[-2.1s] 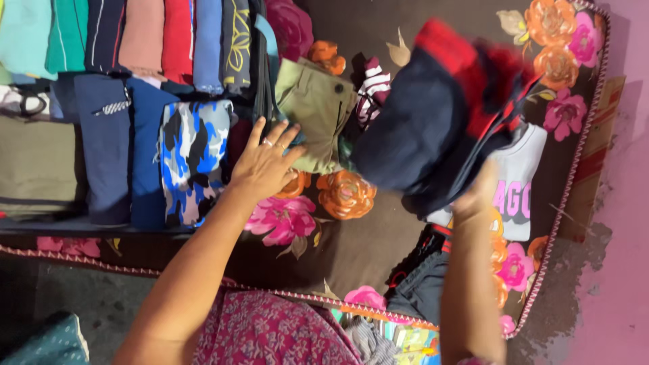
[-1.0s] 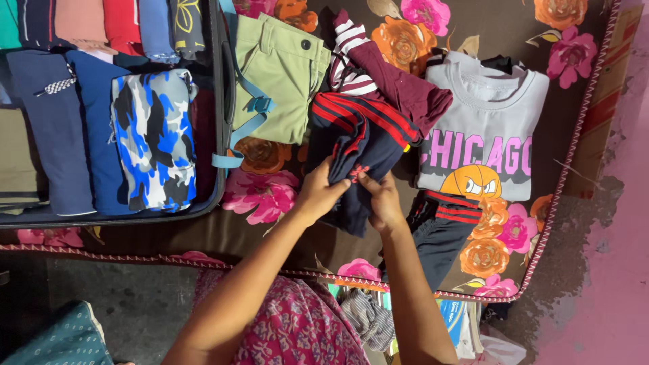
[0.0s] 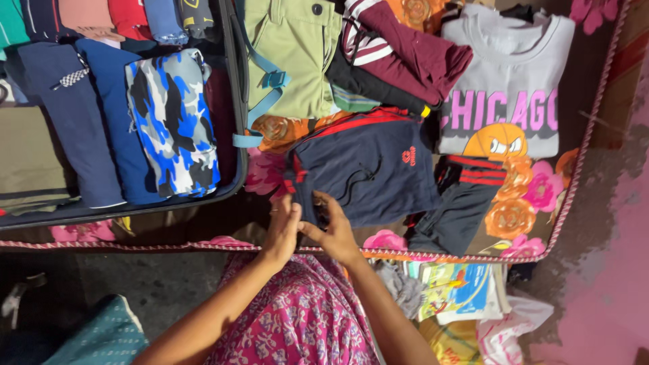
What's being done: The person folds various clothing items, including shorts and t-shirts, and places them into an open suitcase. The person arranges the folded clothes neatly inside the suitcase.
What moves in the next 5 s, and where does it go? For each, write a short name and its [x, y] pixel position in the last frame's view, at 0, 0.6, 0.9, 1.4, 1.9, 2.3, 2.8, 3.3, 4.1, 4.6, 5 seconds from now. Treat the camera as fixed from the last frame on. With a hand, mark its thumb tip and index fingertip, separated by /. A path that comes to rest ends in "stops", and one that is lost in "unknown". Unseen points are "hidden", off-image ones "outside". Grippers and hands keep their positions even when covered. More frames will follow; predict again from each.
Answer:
navy shorts with red stripes and logo: [363, 170] [375, 163] [379, 167] [371, 161] [376, 165] [379, 158] [391, 152] [382, 148] [348, 144] [195, 106] [176, 105]
left hand: [297, 208]/[292, 192] [323, 177]/[340, 173] [329, 178]/[340, 173] [329, 175]/[331, 172] [348, 161]/[352, 143] [340, 170]/[352, 159] [379, 150]/[379, 121] [357, 163]/[348, 151] [342, 180]/[317, 136] [199, 144]/[165, 102] [187, 183]/[162, 107]
right hand: [305, 221]/[318, 193] [331, 199]/[353, 171] [312, 209]/[343, 185] [345, 206]/[349, 195] [334, 204]/[346, 183] [356, 195]/[370, 176] [377, 177]/[381, 161] [374, 174]/[391, 148] [351, 173]/[363, 147] [210, 134]/[235, 96] [196, 136]/[203, 97]

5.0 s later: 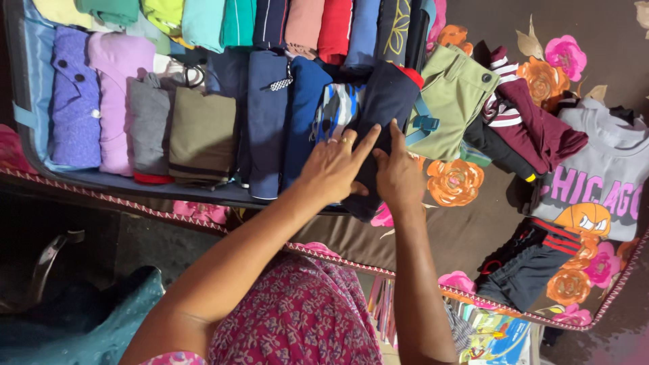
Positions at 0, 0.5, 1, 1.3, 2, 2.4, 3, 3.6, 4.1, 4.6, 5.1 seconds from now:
navy shorts with red stripes and logo: [379, 127] [366, 119] [359, 125] [360, 131] [376, 112] [382, 138] stops
maroon shorts with white stripes: [527, 124] [527, 124] [527, 124] [527, 124] [527, 124] [527, 124] [510, 107] [517, 112] [534, 134] outside [456, 209]
left hand: [364, 192]/[373, 126] [363, 180]/[367, 138] [347, 193]/[368, 149] [350, 173]/[372, 145] [355, 197]/[371, 159] [417, 217]/[424, 180] [409, 202]/[410, 177] [465, 200]/[479, 180] [511, 157]/[514, 153] [648, 125]/outside [439, 234]/[441, 230]
right hand: [377, 154]/[395, 123] [368, 131]/[380, 68] [367, 135]/[359, 75] [366, 129]/[360, 72] [363, 172]/[364, 135] [515, 162]/[520, 151] [518, 145]/[537, 111] [528, 148]/[530, 142] [522, 176]/[529, 168] outside [470, 243]/[462, 232]

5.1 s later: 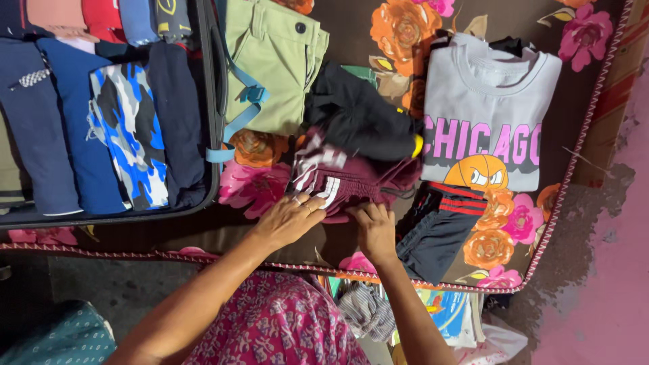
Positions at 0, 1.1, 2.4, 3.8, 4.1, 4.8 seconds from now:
maroon shorts with white stripes: [350, 182] [338, 202] [354, 193] [338, 190] [339, 200] [337, 185]
black shorts with yellow trim: [363, 117] [347, 126] [469, 37] [432, 57] [474, 51] [440, 51]
left hand: [315, 216]/[318, 211] [311, 219]/[321, 213] [317, 220]/[318, 216] [269, 135]/[282, 144] [227, 233]/[239, 251] [302, 202]/[322, 182]
right hand: [358, 218]/[348, 207] [332, 186]/[338, 155] [509, 12]/[497, 1] [521, 15]/[513, 19] outside [443, 107]/[442, 91]

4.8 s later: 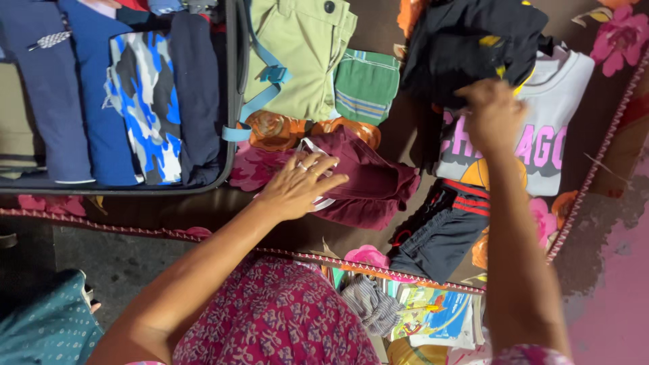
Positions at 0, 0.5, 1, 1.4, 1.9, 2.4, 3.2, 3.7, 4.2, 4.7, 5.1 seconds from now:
maroon shorts with white stripes: [357, 180] [363, 170] [364, 168] [356, 172] [364, 158] [365, 160] [368, 148] [357, 145] [329, 176] [94, 83] [13, 93]
left hand: [320, 195]/[341, 177] [341, 122]/[331, 107] [322, 214]/[325, 208] [323, 207]/[326, 203] [328, 169]/[332, 166] [336, 150]/[345, 139] [357, 152]/[350, 144] [340, 179]/[329, 165] [323, 204]/[311, 163] [17, 129]/[6, 78] outside
right hand: [471, 107]/[472, 91] [429, 141]/[440, 125] [350, 231]/[350, 207] [364, 217]/[360, 208] [355, 189]/[360, 175] [363, 196]/[357, 175] [357, 179]/[364, 156] [360, 169]/[363, 144] [325, 208]/[334, 184] [106, 153]/[131, 117] outside/[11, 95]

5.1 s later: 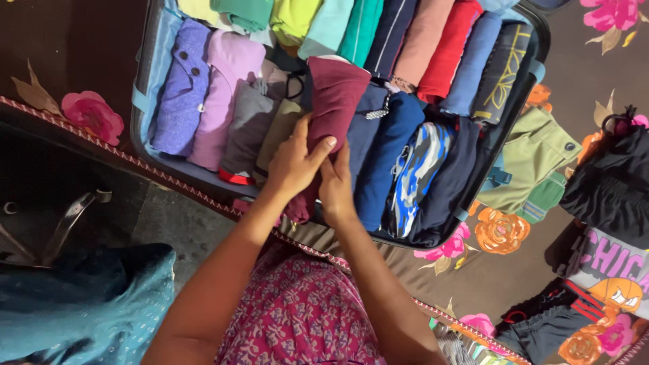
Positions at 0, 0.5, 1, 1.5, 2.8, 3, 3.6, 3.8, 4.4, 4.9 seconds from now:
maroon shorts with white stripes: [327, 122] [318, 132] [313, 129] [315, 143] [316, 127] stops
black shorts with red stripes and drawstring: [548, 322] [548, 322] [548, 322] [548, 322] [548, 322] [548, 322] [562, 325] [536, 325] [527, 250] [525, 251]
left hand: [331, 139]/[311, 109] [328, 155]/[308, 109] [307, 187]/[307, 158] [309, 195]/[328, 144] [450, 207]/[452, 159] [505, 258]/[524, 217] [479, 226]/[499, 209] [476, 220]/[497, 207] [522, 260]/[530, 232] [521, 260]/[524, 249]
right hand: [324, 153]/[340, 129] [313, 102]/[317, 66] [308, 97]/[312, 66] [306, 85]/[309, 57] [428, 184]/[447, 163] [516, 251]/[530, 243] [553, 318]/[590, 319] [547, 325]/[565, 318] [527, 246]/[545, 244] [543, 259]/[562, 232]

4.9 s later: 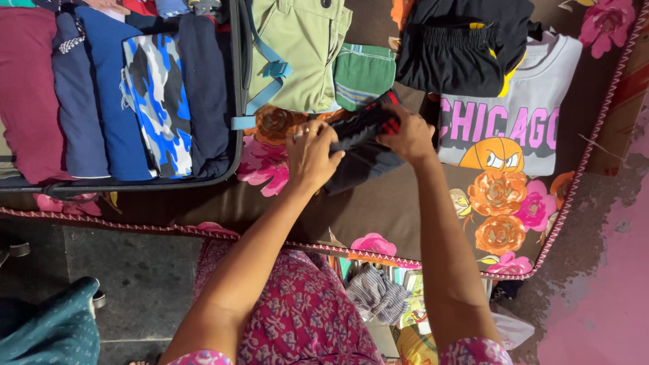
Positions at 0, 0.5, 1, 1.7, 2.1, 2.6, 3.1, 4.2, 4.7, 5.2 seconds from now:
black shorts with red stripes and drawstring: [360, 144] [356, 146] [373, 152] [374, 153] [373, 152] [365, 152] [364, 141] [360, 133] [359, 130] [348, 131]
left hand: [342, 155]/[333, 141] [338, 154]/[319, 124] [358, 195]/[346, 182] [333, 167]/[319, 119] [336, 173]/[327, 163] [323, 217]/[312, 192] [373, 193]/[373, 173] [355, 167]/[345, 161] [356, 170]/[339, 138] [341, 147]/[327, 121]
right hand: [379, 144]/[388, 106] [372, 144]/[387, 107] [410, 191]/[405, 168] [423, 198]/[412, 193] [429, 199]/[413, 196] [419, 198]/[407, 183] [402, 176]/[407, 149] [368, 168]/[369, 150] [370, 156]/[360, 142] [350, 140]/[346, 100]

